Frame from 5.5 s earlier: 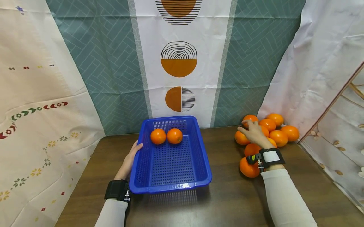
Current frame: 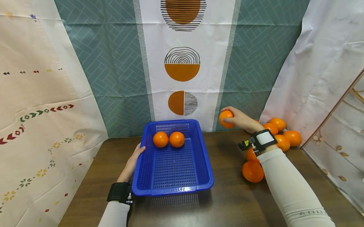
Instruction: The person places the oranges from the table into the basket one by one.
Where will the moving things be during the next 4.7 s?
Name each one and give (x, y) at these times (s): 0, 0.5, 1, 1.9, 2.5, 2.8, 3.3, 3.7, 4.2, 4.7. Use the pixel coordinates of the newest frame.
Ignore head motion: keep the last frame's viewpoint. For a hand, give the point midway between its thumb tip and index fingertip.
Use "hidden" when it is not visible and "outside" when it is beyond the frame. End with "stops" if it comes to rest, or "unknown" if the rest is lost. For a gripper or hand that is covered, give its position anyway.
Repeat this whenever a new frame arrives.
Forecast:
orange: (227, 119) (221, 117) (207, 118) (189, 126) (176, 134) (173, 136) (167, 143) (164, 146) (163, 154) (160, 154)
right hand: (220, 115) (214, 113) (201, 115) (181, 124) (168, 133) (165, 136) (159, 142) (156, 146) (155, 153) (154, 155)

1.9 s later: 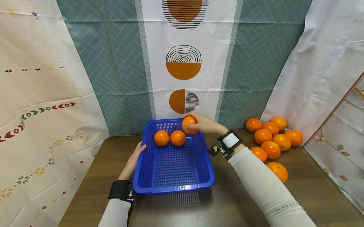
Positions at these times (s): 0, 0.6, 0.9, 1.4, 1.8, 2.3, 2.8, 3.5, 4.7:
orange: (190, 125) (176, 132) (174, 135) (168, 141) (165, 145) (163, 152) (161, 153) stops
right hand: (182, 123) (169, 131) (166, 135) (160, 140) (157, 144) (156, 152) (155, 153) (154, 151) (155, 138)

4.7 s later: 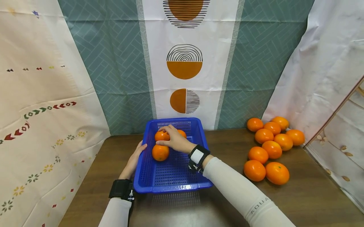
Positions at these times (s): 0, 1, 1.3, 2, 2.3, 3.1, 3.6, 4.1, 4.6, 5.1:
orange: (255, 170) (255, 170) (255, 170) (255, 170) (255, 170) (255, 170) (253, 171) (244, 168) (237, 165) (237, 164)
right hand: (156, 137) (173, 120) (184, 119) (212, 121) (227, 124) (249, 155) (247, 162) (238, 160) (228, 166) (228, 166)

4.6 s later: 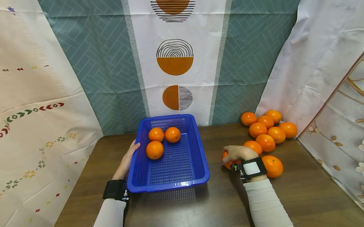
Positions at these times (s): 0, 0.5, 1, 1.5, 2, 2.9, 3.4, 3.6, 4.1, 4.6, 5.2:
orange: (231, 160) (231, 159) (226, 140) (222, 129) (221, 125) (203, 115) (186, 120) (183, 121) (172, 130) (170, 143) (173, 150)
right hand: (223, 161) (222, 161) (217, 139) (215, 123) (214, 119) (195, 111) (177, 116) (174, 117) (162, 128) (161, 142) (163, 149)

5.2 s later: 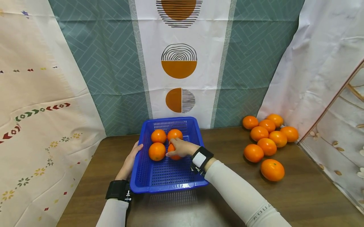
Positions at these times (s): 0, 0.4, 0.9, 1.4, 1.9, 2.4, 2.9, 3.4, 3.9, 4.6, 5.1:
right hand: (166, 151) (166, 153) (166, 151) (166, 150) (165, 148) (167, 144) (172, 132) (177, 122) (191, 116) (205, 119) (227, 124)

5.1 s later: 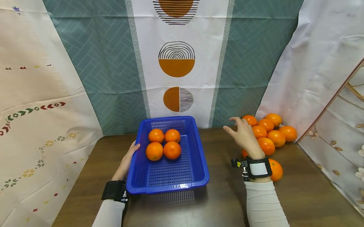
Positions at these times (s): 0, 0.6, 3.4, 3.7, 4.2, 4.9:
orange: (251, 153) (251, 153) (238, 145) (235, 140) (227, 133) (215, 130)
right hand: (225, 124) (239, 132) (228, 141) (227, 138) (219, 128) (208, 125)

